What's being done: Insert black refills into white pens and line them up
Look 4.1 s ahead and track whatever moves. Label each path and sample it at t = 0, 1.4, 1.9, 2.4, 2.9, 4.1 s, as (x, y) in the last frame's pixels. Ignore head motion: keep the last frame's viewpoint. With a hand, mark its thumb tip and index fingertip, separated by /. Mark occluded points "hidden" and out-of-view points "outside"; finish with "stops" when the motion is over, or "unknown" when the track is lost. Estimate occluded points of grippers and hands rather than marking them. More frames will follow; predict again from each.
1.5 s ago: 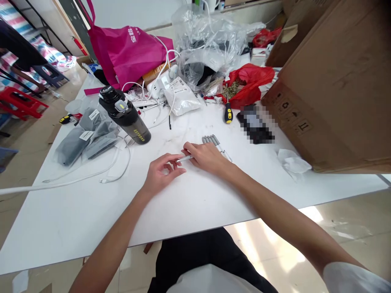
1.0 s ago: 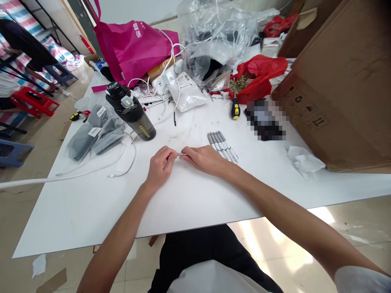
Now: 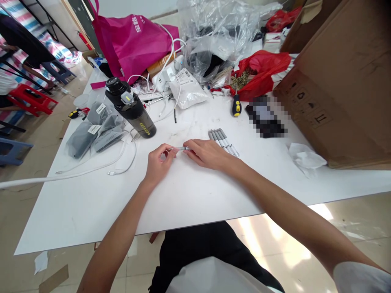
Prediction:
white pen with grey grip: (181, 149) (183, 151) (179, 145) (178, 141) (177, 140) (184, 151)
left hand: (178, 148)/(177, 153) (181, 152)/(182, 153) (173, 147)/(175, 150) (166, 143)/(169, 143) (164, 144)/(165, 143) (181, 153)/(182, 152)
right hand: (186, 151)/(186, 150) (185, 153)/(185, 153) (190, 145)/(187, 143) (192, 141)/(190, 142) (193, 139)/(192, 141) (187, 151)/(187, 151)

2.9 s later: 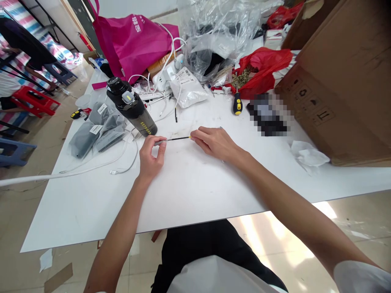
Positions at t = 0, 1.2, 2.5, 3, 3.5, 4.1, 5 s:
white pen with grey grip: (178, 138) (184, 149) (183, 151) (183, 150) (183, 151) (183, 146) (183, 144)
left hand: (165, 142)/(166, 141) (182, 152)/(183, 151) (183, 153)/(182, 148) (182, 153)/(181, 150) (183, 153)/(182, 151) (176, 148)/(177, 146) (176, 147)/(177, 144)
right hand: (193, 137)/(192, 140) (188, 150)/(188, 150) (187, 151)/(186, 152) (188, 152)/(185, 151) (189, 152)/(187, 154) (189, 145)/(189, 147) (191, 144)/(189, 145)

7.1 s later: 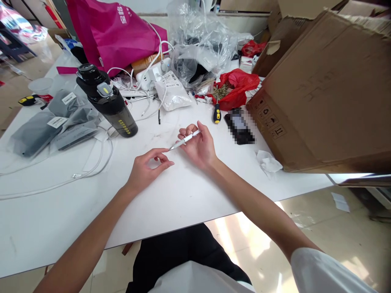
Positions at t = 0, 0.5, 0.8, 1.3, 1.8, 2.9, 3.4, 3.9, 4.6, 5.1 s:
white pen with grey grip: (185, 140) (154, 151) (137, 154) (142, 148) (141, 146) stops
white pen with grey grip: (197, 150) (197, 150) (197, 150) (192, 151) (188, 130) (163, 156) (164, 158) (161, 156) (166, 156) (165, 156)
left hand: (173, 162)/(169, 152) (140, 135)/(145, 142) (147, 139)/(145, 139) (146, 147)/(146, 135) (148, 158)/(148, 136) (162, 156)/(162, 159) (160, 154)/(156, 167) (159, 150)/(155, 165) (165, 155)/(163, 154) (160, 154)/(160, 159)
right hand: (196, 116)/(193, 135) (160, 160)/(160, 158) (181, 137)/(190, 142) (189, 145)/(193, 147) (187, 129)/(190, 132) (166, 158)/(171, 161) (165, 160)/(170, 157) (168, 156)/(168, 156) stops

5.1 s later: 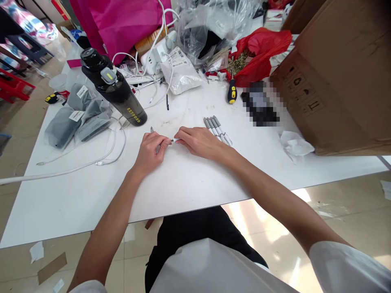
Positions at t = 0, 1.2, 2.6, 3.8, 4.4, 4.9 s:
white pen with grey grip: (173, 141) (174, 134) (171, 128) (171, 138) (171, 138) (170, 133)
left hand: (170, 140)/(170, 146) (168, 138)/(171, 137) (159, 135)/(161, 131) (171, 142)/(166, 138) (171, 140)/(166, 139) (166, 136)/(160, 135)
right hand: (176, 140)/(177, 140) (181, 135)/(181, 133) (187, 127)/(186, 129) (180, 138)/(179, 140) (180, 137)/(180, 139) (184, 132)/(183, 134)

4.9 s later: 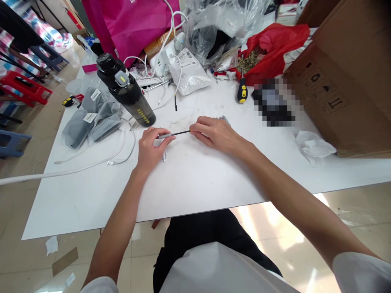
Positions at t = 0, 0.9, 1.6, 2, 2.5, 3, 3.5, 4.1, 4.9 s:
left hand: (175, 136)/(169, 135) (173, 136)/(168, 133) (184, 141)/(177, 135) (164, 128)/(167, 126) (157, 123)/(161, 124) (165, 128)/(166, 126) (182, 138)/(179, 134) stops
right hand: (193, 132)/(192, 134) (192, 133)/(190, 135) (185, 141)/(184, 142) (185, 137)/(186, 139) (187, 134)/(188, 137) (187, 134)/(187, 137) (185, 141)/(189, 139) (185, 140)/(185, 141) (184, 137)/(187, 143)

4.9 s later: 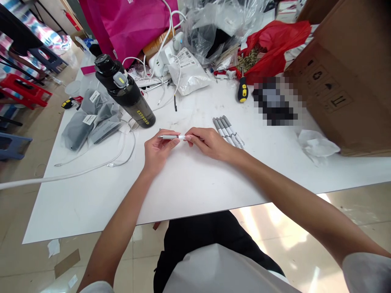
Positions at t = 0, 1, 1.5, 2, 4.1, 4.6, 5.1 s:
white pen with grey grip: (182, 137) (181, 137) (180, 133) (181, 132) (224, 115) (175, 137) (171, 138)
right hand: (185, 138)/(188, 143) (183, 140)/(190, 143) (186, 135)/(189, 136) (188, 131)/(190, 132) (235, 86)/(226, 108) (182, 152)/(174, 145) (175, 163)/(166, 140)

